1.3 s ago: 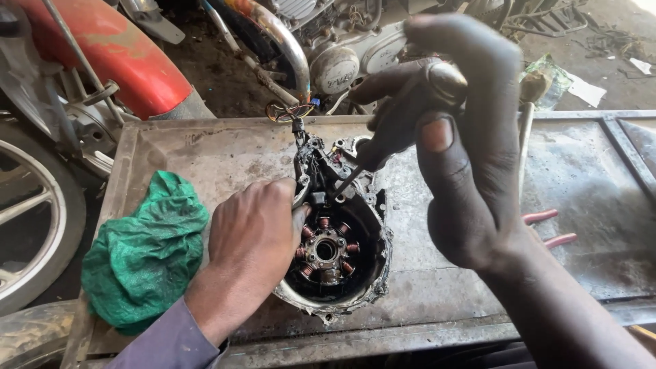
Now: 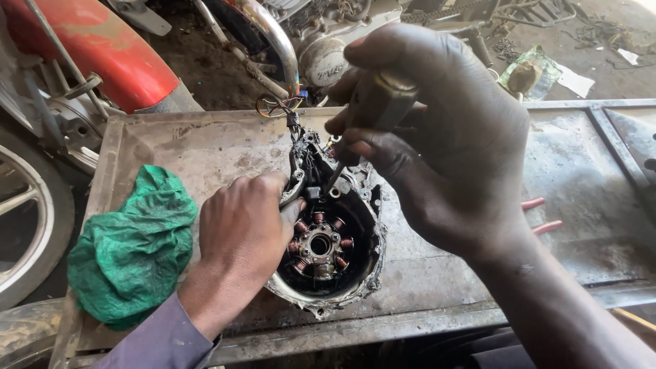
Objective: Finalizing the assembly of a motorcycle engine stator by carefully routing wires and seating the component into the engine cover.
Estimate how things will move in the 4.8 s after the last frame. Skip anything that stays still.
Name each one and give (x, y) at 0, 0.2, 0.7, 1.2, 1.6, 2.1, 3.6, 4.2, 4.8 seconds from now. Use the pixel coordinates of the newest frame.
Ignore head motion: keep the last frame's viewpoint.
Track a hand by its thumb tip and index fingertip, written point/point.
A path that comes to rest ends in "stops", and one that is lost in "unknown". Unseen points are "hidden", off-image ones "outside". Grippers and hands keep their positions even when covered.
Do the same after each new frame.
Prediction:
black-handled screwdriver: (364, 123) (364, 123) (399, 172) (410, 159) (426, 156) (403, 157) (413, 157) (412, 183) (425, 178)
engine cover with copper-coil stator: (324, 238) (325, 237) (326, 239) (343, 259) stops
left hand: (304, 207)/(280, 207) (305, 207)/(281, 204) (305, 208)/(283, 205) (322, 227)/(307, 224) (318, 229)/(303, 219) (325, 227)/(300, 194) (341, 252)/(301, 218) (344, 252)/(304, 225) (344, 252)/(302, 219)
right hand: (347, 146)/(365, 53) (343, 112)/(386, 36) (489, 97)/(422, 148) (452, 44)/(412, 117) (521, 20)/(441, 115) (514, 34)/(392, 92) (497, 107)/(414, 92) (444, 74)/(408, 85) (431, 90)/(436, 123)

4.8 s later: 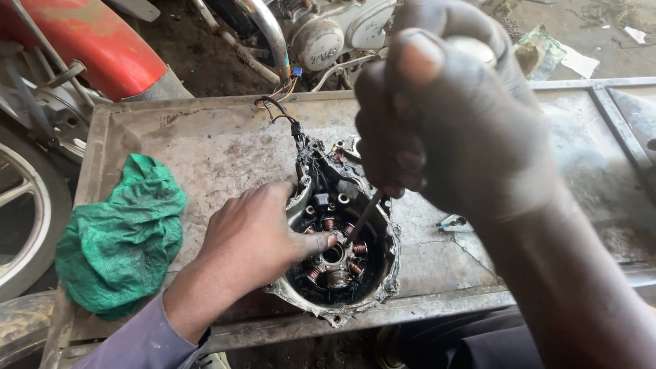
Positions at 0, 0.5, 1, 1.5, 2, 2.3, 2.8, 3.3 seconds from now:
black-handled screwdriver: (405, 159) (406, 160) (418, 161) (406, 164) (406, 161) (371, 144) (374, 148) (348, 156)
left hand: (336, 241)/(293, 208) (336, 241)/(292, 213) (336, 241)/(298, 208) (329, 248)/(293, 186) (314, 266)/(290, 193) (314, 263)/(295, 194) (314, 259)/(320, 224) (314, 261)/(315, 215)
right hand: (406, 55)/(418, 97) (398, 9)/(409, 95) outside/(408, 82) (431, 7)/(428, 82) (449, 4)/(439, 61) (351, 73)/(357, 126) (350, 69)/(364, 154) (282, 155)/(311, 195)

